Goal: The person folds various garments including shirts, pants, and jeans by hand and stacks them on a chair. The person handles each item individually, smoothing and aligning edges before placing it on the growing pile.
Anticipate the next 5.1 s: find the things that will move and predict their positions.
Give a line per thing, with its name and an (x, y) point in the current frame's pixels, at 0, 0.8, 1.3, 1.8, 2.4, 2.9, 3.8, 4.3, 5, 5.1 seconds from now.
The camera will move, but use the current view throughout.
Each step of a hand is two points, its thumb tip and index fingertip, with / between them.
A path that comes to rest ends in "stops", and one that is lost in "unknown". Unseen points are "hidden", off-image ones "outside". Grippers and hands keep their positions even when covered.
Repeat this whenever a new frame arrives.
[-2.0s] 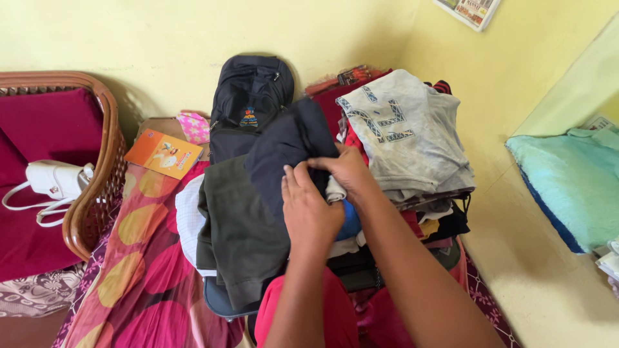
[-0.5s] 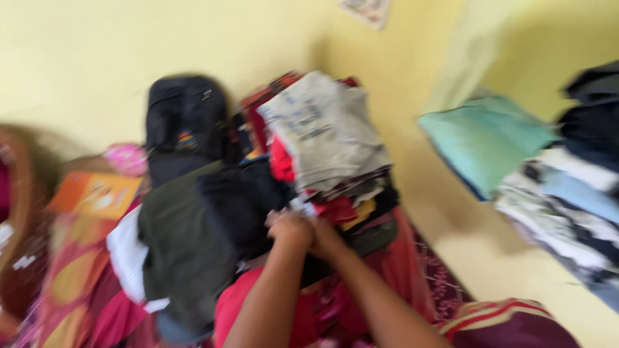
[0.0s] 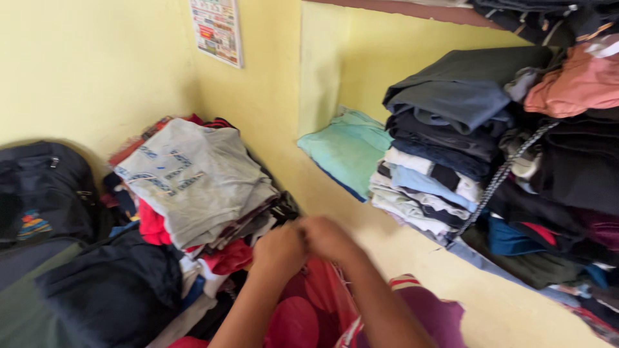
grey-blue folded trousers: (459, 87) (438, 76) (412, 84) (279, 145) (176, 184) (176, 185) (181, 185) stops
black garment with white marks: (445, 129) (445, 129) (445, 129) (445, 129) (445, 129) (445, 129) (445, 129) (445, 129) (446, 85) (446, 84)
left hand: (300, 242)/(295, 238) (391, 159)/(388, 144) (368, 109)/(398, 117) (264, 130)/(292, 107) (111, 211)/(136, 189) (155, 209)/(120, 214) (297, 226)/(291, 212) (389, 165)/(386, 150) (417, 120)/(404, 86) (416, 117)/(400, 86)
right hand: (306, 243)/(295, 236) (429, 92)/(437, 83) (451, 78)/(458, 64) (311, 183)/(293, 136) (241, 216)/(206, 192) (238, 228)/(215, 197) (271, 211)/(258, 187) (386, 137)/(389, 112) (446, 105)/(456, 96) (450, 101)/(459, 94)

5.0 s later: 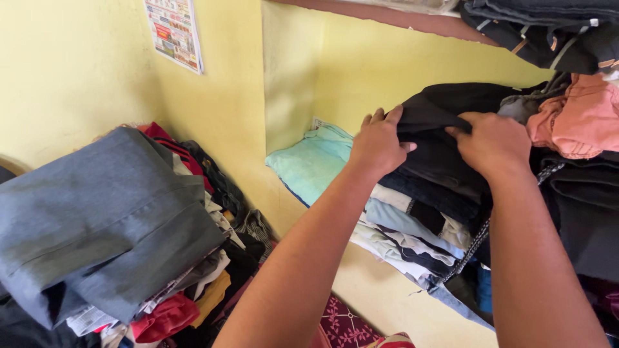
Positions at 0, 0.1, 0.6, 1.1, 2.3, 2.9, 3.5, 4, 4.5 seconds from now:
black garment with white marks: (450, 114) (451, 114) (434, 147) (406, 187) outside outside outside outside outside
left hand: (412, 149)/(397, 105) (410, 146)/(392, 106) (350, 152)/(358, 136) (361, 184)/(361, 161) outside/(17, 286) outside outside outside outside
right hand: (447, 132)/(460, 121) (454, 129)/(464, 119) (441, 211)/(435, 167) (442, 201)/(472, 193) (95, 314)/(81, 281) outside outside outside outside

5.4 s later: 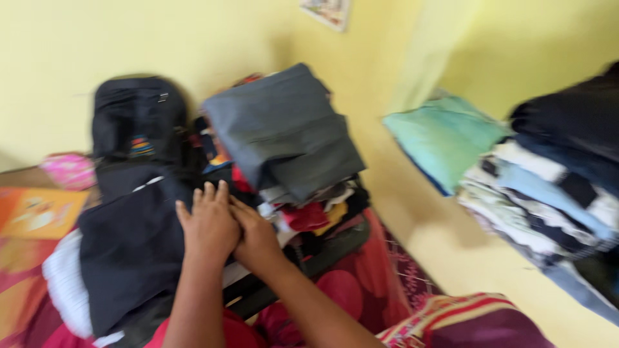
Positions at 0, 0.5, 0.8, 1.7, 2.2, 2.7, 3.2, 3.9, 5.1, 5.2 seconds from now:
charcoal folded pants: (571, 111) (571, 111) (571, 111) outside (602, 106) (563, 130) (506, 137) (416, 176) (291, 144) (292, 144)
left hand: (229, 212)/(221, 180) (360, 161)/(361, 126) (497, 133)/(501, 102) (584, 106)/(607, 86) (574, 91)/(587, 70) (599, 151)/(572, 135) (434, 82)/(435, 115) (369, 142)/(365, 116) (292, 135)/(280, 113) (293, 134)/(281, 113)
right hand: (229, 226)/(226, 202) (368, 167)/(362, 140) (499, 130)/(503, 99) (617, 120)/(618, 114) outside outside/(606, 101) (594, 113)/(558, 90) (463, 113)/(422, 122) (294, 135)/(290, 115) (295, 135)/(291, 115)

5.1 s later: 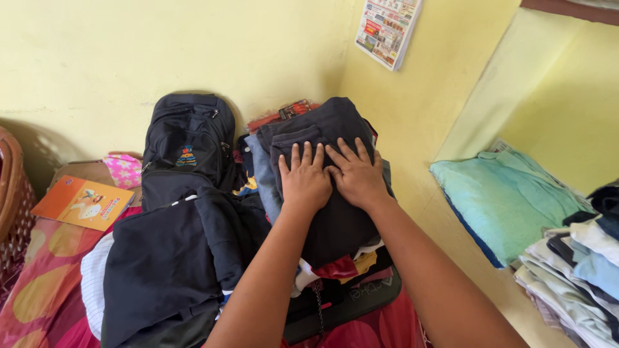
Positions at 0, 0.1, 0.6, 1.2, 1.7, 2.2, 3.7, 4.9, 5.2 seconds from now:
charcoal folded pants: (324, 179) (324, 180) (345, 239) stops
grey striped folded garment: (607, 196) (607, 196) (607, 196) (607, 196) (607, 196) outside outside (318, 162) (325, 158)
left hand: (327, 170)/(319, 144) (328, 170)/(319, 144) (353, 176)/(344, 150) (500, 210)/(496, 176) outside outside (534, 233)/(532, 199) (311, 166)/(263, 132) (315, 165)/(290, 133)
right hand: (329, 170)/(329, 147) (330, 170)/(330, 148) (359, 180)/(358, 156) (496, 213)/(502, 175) outside outside outside (358, 158)/(372, 138) (367, 165)/(388, 144)

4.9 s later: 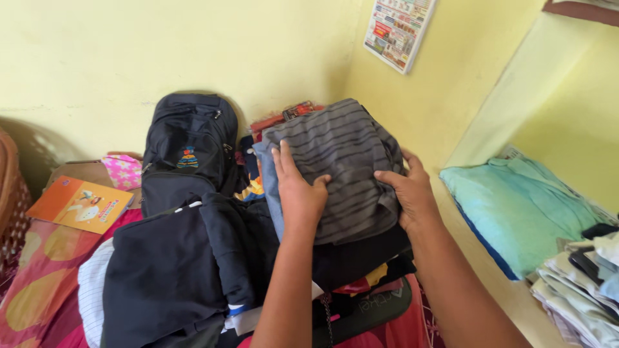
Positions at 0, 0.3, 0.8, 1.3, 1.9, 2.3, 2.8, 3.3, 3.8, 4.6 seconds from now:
grey striped folded garment: (334, 172) (342, 168) (338, 163) (347, 165) (357, 168) (352, 174) (360, 174) stops
left hand: (329, 178)/(281, 141) (334, 177)/(308, 143) (353, 175)/(342, 150) (365, 181)/(354, 160) (361, 167)/(340, 140) (342, 172)/(296, 148) (335, 163)/(312, 123) (346, 151)/(339, 135) (345, 155)/(338, 140) (348, 165)/(343, 147)
right hand: (379, 170)/(392, 149) (387, 177)/(407, 156) (360, 181)/(360, 157) (372, 184)/(375, 167) (382, 179)/(388, 170) (369, 147)/(395, 131) (359, 146)/(377, 120) (348, 154)/(348, 138) (347, 158)/(347, 144) (350, 163)/(349, 148)

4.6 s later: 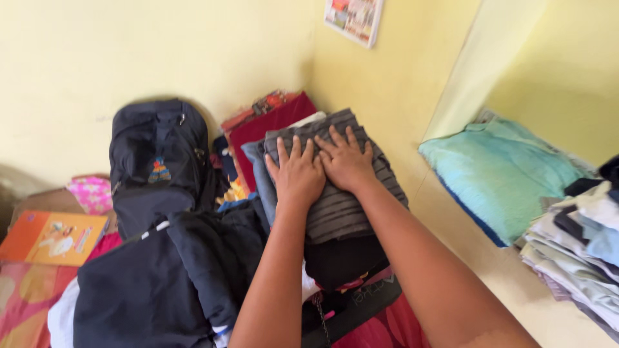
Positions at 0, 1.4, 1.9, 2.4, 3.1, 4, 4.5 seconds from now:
plain black folded garment: outside outside outside outside outside outside (579, 204)
left hand: (318, 157)/(310, 138) (372, 177)/(360, 153) (542, 296)/(547, 266) outside outside outside (510, 203)/(536, 163)
right hand: (321, 155)/(318, 138) (380, 185)/(379, 157) (516, 172)/(529, 143) outside outside outside outside

